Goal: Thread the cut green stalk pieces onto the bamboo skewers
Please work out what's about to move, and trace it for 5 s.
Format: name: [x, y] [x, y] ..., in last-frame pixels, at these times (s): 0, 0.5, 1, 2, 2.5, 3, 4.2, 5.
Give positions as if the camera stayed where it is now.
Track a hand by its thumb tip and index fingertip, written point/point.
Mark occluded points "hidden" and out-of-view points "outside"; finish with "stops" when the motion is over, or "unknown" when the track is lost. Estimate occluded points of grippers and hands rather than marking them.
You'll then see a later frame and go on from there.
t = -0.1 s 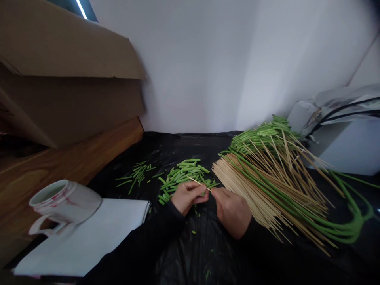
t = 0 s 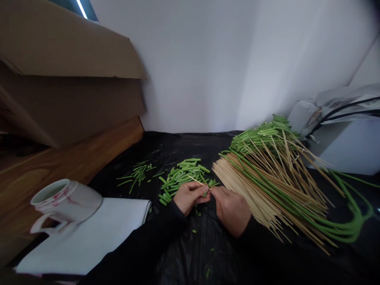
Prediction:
bamboo skewer: [203, 184] [211, 178] [207, 182] [207, 182] [207, 182] [207, 182] [205, 187] [202, 186]
cut green stalk piece: [206, 192] [217, 181] [213, 185] [213, 185] [213, 185] [213, 186] [210, 189] [208, 190]
cut green stalk piece: hidden hidden hidden [188, 172] [190, 170] [191, 170] [194, 184] [204, 189]
left hand: [211, 189]/[209, 190] [181, 169]/[180, 170] [186, 181]/[186, 179] [189, 173]/[191, 170] [190, 174]/[190, 171] [190, 173]/[191, 172] [197, 181]/[196, 181] [206, 191]/[206, 189]
right hand: [216, 195]/[211, 197] [226, 190]/[219, 184] [222, 192]/[215, 189] [221, 192]/[214, 188] [221, 192]/[215, 188] [222, 193]/[215, 188] [219, 197]/[211, 192] [216, 197]/[209, 194]

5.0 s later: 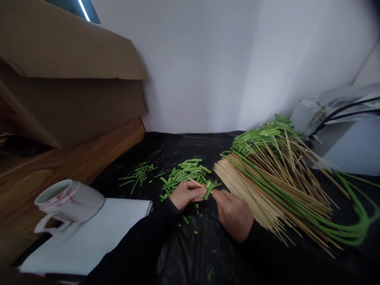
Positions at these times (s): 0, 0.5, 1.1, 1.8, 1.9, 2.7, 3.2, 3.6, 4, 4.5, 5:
cut green stalk piece: [210, 190] [216, 184] [214, 186] stops
cut green stalk piece: [206, 189] [212, 184] [211, 185] [211, 184] [211, 185] stops
left hand: [208, 191]/[208, 189] [190, 181]/[188, 183] [179, 192]/[179, 192] [189, 179]/[189, 175] [191, 177]/[191, 173] [193, 180]/[191, 172] [190, 174]/[190, 169] [190, 174]/[190, 170] [190, 175]/[190, 171] [192, 175]/[191, 172] [195, 176]/[194, 175]
right hand: [218, 198]/[211, 194] [225, 192]/[218, 187] [223, 193]/[216, 189] stops

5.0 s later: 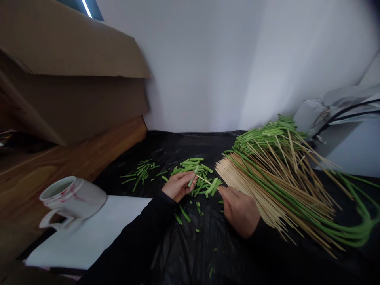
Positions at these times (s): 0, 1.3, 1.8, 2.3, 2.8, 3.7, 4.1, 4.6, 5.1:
cut green stalk piece: [194, 176] [205, 188] [212, 181] [211, 182] [209, 183] [209, 185] stops
left hand: [196, 175]/[196, 174] [210, 187]/[207, 187] [188, 183]/[186, 183] [186, 194]/[183, 192] [193, 175]/[193, 173] [193, 174]/[195, 171] [193, 174]/[194, 172] [194, 176]/[196, 174] [195, 176]/[198, 176]

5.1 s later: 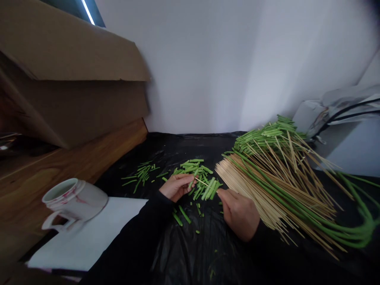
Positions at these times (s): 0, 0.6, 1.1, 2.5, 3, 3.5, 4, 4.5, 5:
cut green stalk piece: [193, 180] [202, 190] [203, 190] [206, 183] stops
cut green stalk piece: hidden hidden hidden hidden [192, 181] [190, 173] [191, 174] [191, 182] hidden
left hand: [196, 178]/[198, 177] [204, 185]/[204, 186] [206, 188]/[206, 188] [193, 183]/[191, 181] [193, 186]/[196, 180] [191, 174]/[191, 171] [193, 176]/[191, 171] [192, 178]/[191, 172] [182, 194]/[185, 191]

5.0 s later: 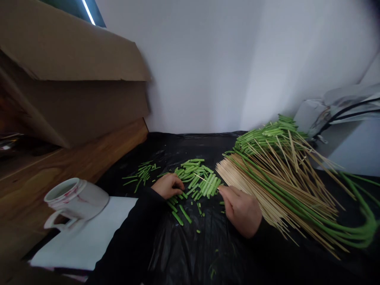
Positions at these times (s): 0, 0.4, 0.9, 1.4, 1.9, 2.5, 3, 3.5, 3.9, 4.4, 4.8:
cut green stalk piece: hidden [187, 177] [192, 175] [191, 176] [192, 178] [195, 178] [196, 180] [203, 186] [206, 181] stops
left hand: [183, 193]/[186, 191] [190, 177]/[190, 177] [193, 174]/[192, 172] [193, 175]/[193, 172] [194, 178]/[193, 175] [196, 173]/[196, 174] [198, 176]/[199, 177] [206, 182]/[204, 184] [191, 185]/[191, 184] [175, 193]/[182, 189] [177, 193]/[183, 192]

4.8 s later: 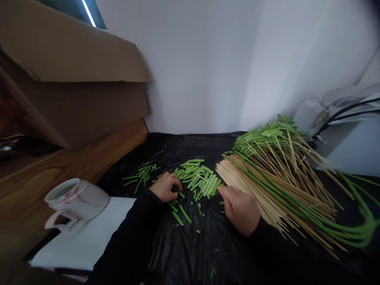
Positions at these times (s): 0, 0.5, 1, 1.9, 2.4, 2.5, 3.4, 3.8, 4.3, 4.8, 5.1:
cut green stalk piece: hidden hidden [186, 193] [191, 178] [192, 177] [192, 177] [192, 175] [192, 175] [191, 175] [192, 176] [193, 178]
left hand: [177, 194]/[183, 192] [178, 190]/[183, 190] [182, 195]/[185, 192] [193, 175]/[196, 173] [193, 174]/[195, 172] [193, 175]/[196, 172] [192, 174]/[193, 170] [192, 175]/[192, 171] [192, 174]/[193, 172] [193, 175]/[193, 173] [195, 177]/[195, 176]

